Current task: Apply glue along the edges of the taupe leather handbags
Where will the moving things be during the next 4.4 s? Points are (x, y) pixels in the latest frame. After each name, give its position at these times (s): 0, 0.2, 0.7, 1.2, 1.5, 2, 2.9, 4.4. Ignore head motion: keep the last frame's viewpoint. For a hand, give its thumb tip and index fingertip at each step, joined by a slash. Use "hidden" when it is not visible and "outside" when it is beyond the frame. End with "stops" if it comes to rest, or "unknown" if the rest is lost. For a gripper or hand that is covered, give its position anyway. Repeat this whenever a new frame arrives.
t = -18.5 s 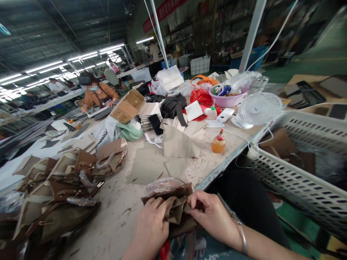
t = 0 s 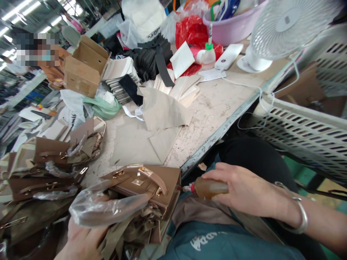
taupe leather handbag: (138, 206) (140, 203) (142, 197) (136, 189) (139, 184) (138, 181) (142, 167) (143, 164)
amber glue bottle with red cap: (209, 188) (208, 187) (204, 186) (193, 178) (192, 186) (194, 186) (195, 175) (193, 162)
left hand: (108, 225)/(118, 205) (112, 208)/(125, 193) (113, 193)/(128, 187) (115, 182)/(124, 178) (118, 178)/(128, 174) (120, 173)/(130, 169) (122, 161)/(133, 155) (131, 148)/(136, 144)
right hand: (217, 192)/(203, 184) (219, 189)/(203, 183) (214, 189)/(199, 185) (205, 181)/(188, 178) (203, 189)/(185, 184) (203, 190)/(188, 185) (205, 179)/(188, 174) (203, 167)/(185, 159)

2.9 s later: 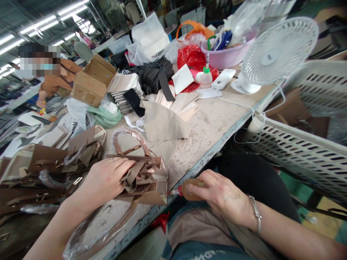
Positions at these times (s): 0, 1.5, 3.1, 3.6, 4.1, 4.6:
taupe leather handbag: (141, 181) (142, 177) (142, 176) (142, 175) stops
amber glue bottle with red cap: (194, 190) (191, 176) (190, 167) (187, 154) stops
left hand: (122, 173)/(133, 167) (132, 160)/(136, 157) (142, 153)/(143, 149) (143, 151)/(142, 149) (144, 151)/(144, 148) (145, 149)/(144, 148)
right hand: (203, 195)/(187, 189) (202, 182)/(184, 173) (198, 171)/(183, 167) (196, 156)/(181, 152) stops

